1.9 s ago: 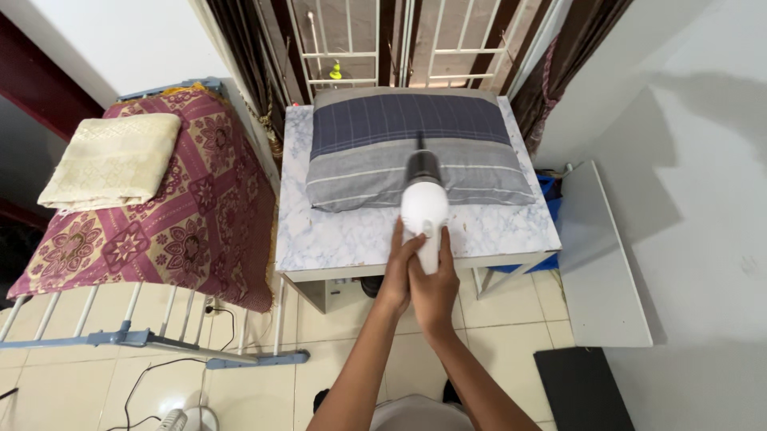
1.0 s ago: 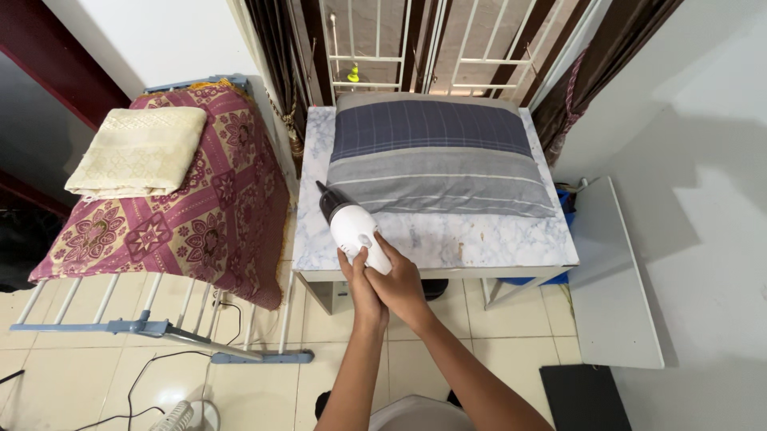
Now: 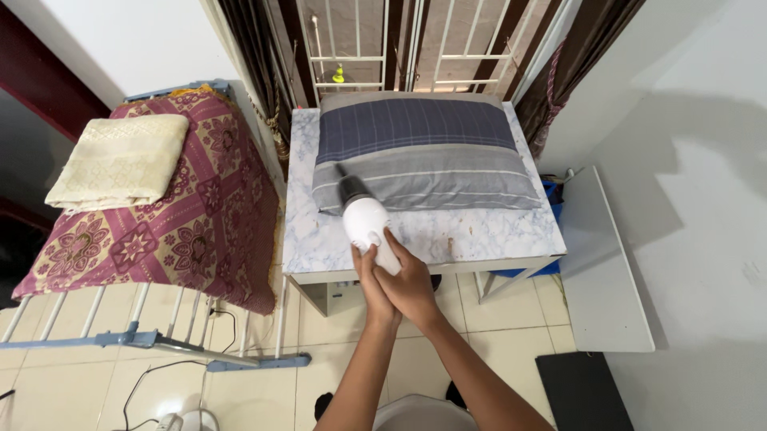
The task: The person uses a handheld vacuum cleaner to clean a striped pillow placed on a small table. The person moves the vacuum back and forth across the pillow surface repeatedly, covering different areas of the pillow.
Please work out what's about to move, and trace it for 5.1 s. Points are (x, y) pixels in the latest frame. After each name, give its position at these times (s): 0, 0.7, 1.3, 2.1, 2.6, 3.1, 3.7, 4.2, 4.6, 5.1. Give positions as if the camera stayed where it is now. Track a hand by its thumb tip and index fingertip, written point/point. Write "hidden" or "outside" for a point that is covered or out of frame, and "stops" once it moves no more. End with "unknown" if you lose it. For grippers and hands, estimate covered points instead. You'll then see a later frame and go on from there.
white handheld vacuum cleaner: (364, 218) (428, 214) (370, 229) (380, 199) (372, 182) (431, 198) (435, 208) (390, 218) (495, 217) (562, 221)
left hand: (371, 251)/(359, 239) (430, 249)/(412, 229) (384, 265)/(360, 255) (382, 231)/(369, 223) (369, 205)/(371, 194) (436, 234)/(412, 221) (436, 247)/(415, 230) (408, 250)/(375, 243) (507, 251)/(470, 235) (571, 252)/(529, 237)
right hand: (377, 267)/(389, 228) (427, 267)/(450, 239) (390, 286)/(399, 238) (385, 249)/(405, 212) (367, 225)/(388, 192) (429, 248)/(455, 219) (431, 260)/(457, 227) (409, 269)/(419, 231) (501, 265)/(521, 237) (564, 267)/(584, 241)

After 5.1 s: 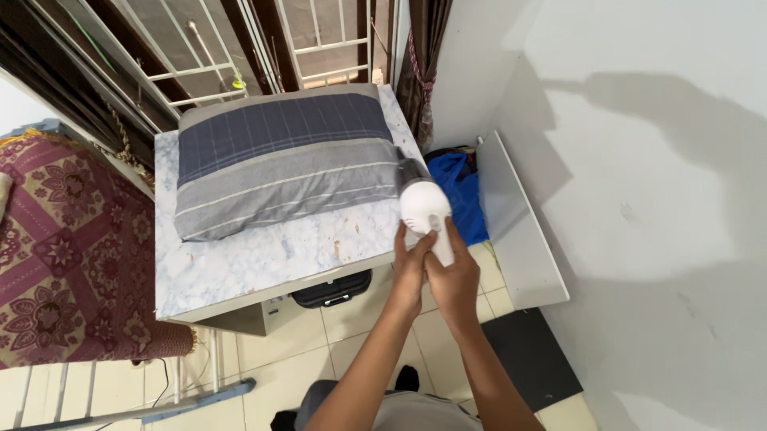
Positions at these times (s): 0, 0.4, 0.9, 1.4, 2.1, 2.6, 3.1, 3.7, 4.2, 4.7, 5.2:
white handheld vacuum cleaner: (423, 204) (347, 193) (325, 148) (316, 112) (314, 107) (348, 120) (374, 149) (331, 174) (371, 181) (415, 187) (307, 199)
left hand: (430, 236)/(405, 223) (358, 225)/(336, 219) (340, 167)/(318, 178) (326, 125)/(315, 142) (321, 119)/(311, 137) (362, 139)/(342, 148) (387, 170)/(360, 172) (352, 198)/(325, 200) (390, 208)/(360, 203) (425, 211)/(400, 206) (331, 218)/(302, 226)
right hand: (427, 252)/(447, 220) (364, 242)/(375, 202) (342, 181)/(352, 155) (325, 134)/(339, 114) (321, 129)/(336, 111) (360, 150)/(374, 129) (384, 187)/(402, 163) (357, 222)/(360, 181) (392, 226)/(404, 191) (418, 226)/(440, 199) (345, 238)/(342, 202)

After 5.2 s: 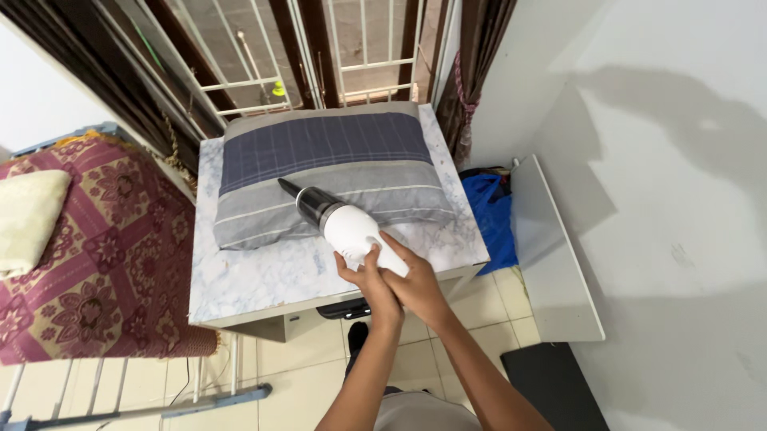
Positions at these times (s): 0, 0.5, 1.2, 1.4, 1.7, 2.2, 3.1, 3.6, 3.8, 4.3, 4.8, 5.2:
white handheld vacuum cleaner: (348, 227) (414, 226) (473, 237) (453, 236) (423, 239) (337, 250) (307, 251) (447, 248) (486, 249) (413, 223) (364, 182) (355, 153)
left hand: (372, 249)/(339, 252) (437, 252)/(399, 245) (476, 268)/(450, 251) (459, 265)/(431, 251) (422, 272)/(404, 254) (331, 286)/(326, 267) (324, 279)/(303, 275) (466, 274)/(426, 263) (490, 275)/(460, 261) (427, 253)/(395, 240) (373, 204)/(355, 202) (363, 169)/(351, 179)
right hand: (385, 271)/(383, 233) (441, 270)/(450, 237) (472, 286)/(498, 259) (451, 285)/(479, 254) (415, 288)/(444, 258) (325, 307)/(351, 268) (331, 298)/(338, 259) (467, 294)/(480, 266) (489, 296)/(510, 270) (428, 270)/(446, 239) (376, 223)/(390, 197) (359, 179)/(374, 160)

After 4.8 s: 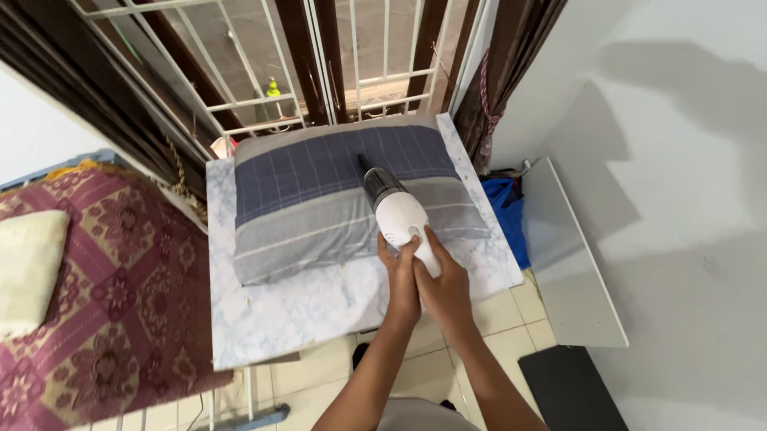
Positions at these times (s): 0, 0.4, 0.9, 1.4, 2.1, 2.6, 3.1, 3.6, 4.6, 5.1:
white handheld vacuum cleaner: (399, 214) (383, 179) (372, 158) (372, 160) (447, 230) (416, 251) (340, 279) (422, 265) (461, 257) (364, 254)
left hand: (413, 241)/(385, 232) (394, 198)/(374, 202) (380, 173)/(368, 183) (375, 180)/(388, 183) (457, 253)/(458, 248) (426, 277)/(434, 265) (357, 300)/(361, 285) (441, 284)/(434, 268) (457, 277)/(475, 275) (359, 278)/(387, 271)
right hand: (416, 260)/(427, 230) (392, 210)/(405, 187) (375, 182)/(389, 161) (377, 190)/(392, 167) (451, 275)/(473, 247) (424, 298)/(442, 262) (362, 321)/(370, 279) (448, 306)/(456, 273) (454, 299)/(481, 271) (356, 305)/(379, 268)

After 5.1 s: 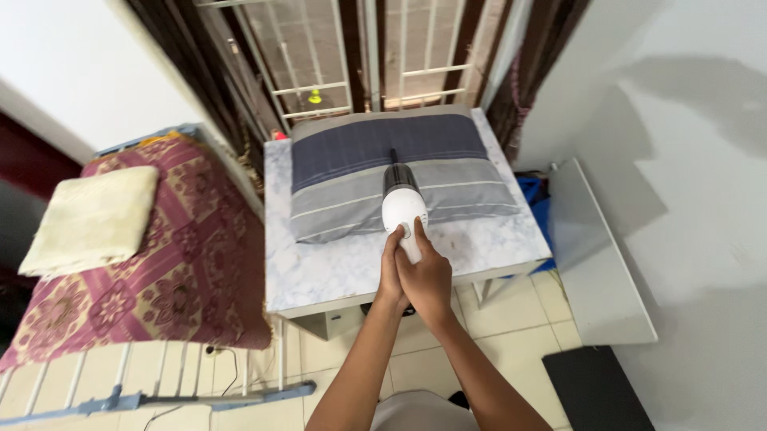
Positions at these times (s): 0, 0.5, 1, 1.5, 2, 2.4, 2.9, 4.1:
white handheld vacuum cleaner: (403, 207) (329, 234) (403, 224) (468, 221) (385, 237) (382, 235) (438, 223) (468, 211)
left hand: (398, 229)/(422, 228) (335, 252)/(357, 245) (417, 239)/(420, 231) (478, 242)/(479, 237) (392, 261)/(409, 252) (396, 256)/(399, 252) (449, 243)/(447, 239) (468, 232)/(472, 229)
right hand: (396, 247)/(416, 220) (339, 273)/(353, 241) (420, 257)/(430, 229) (478, 260)/(493, 233) (400, 281)/(410, 245) (403, 276)/(412, 236) (451, 264)/(465, 233) (470, 251)/(489, 226)

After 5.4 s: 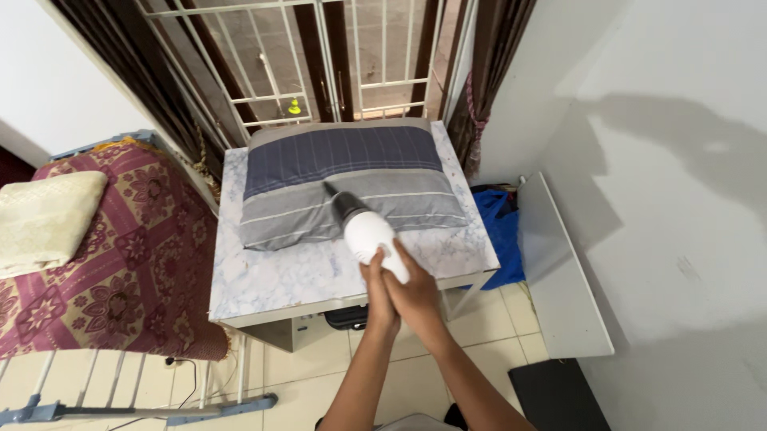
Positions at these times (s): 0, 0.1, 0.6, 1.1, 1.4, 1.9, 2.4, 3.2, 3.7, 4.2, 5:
white handheld vacuum cleaner: (367, 232) (392, 226) (406, 227) (319, 231) (350, 222) (443, 212) (425, 192) (398, 165) (412, 184) (409, 223) (374, 227)
left hand: (376, 253)/(375, 246) (400, 247)/(402, 242) (400, 253)/(419, 250) (321, 255)/(337, 249) (355, 245)/(357, 238) (440, 235)/(451, 234) (430, 209)/(429, 209) (397, 176)/(401, 182) (411, 200)/(417, 205) (407, 242)/(419, 240) (378, 245)/(390, 248)
right hand: (383, 271)/(395, 239) (405, 268)/(421, 239) (400, 271)/(425, 241) (332, 272)/(345, 237) (362, 262)/(378, 233) (447, 251)/(466, 228) (438, 224)/(449, 203) (396, 184)/(415, 175) (410, 210)/(433, 198) (404, 265)/(429, 245) (379, 263)/(401, 242)

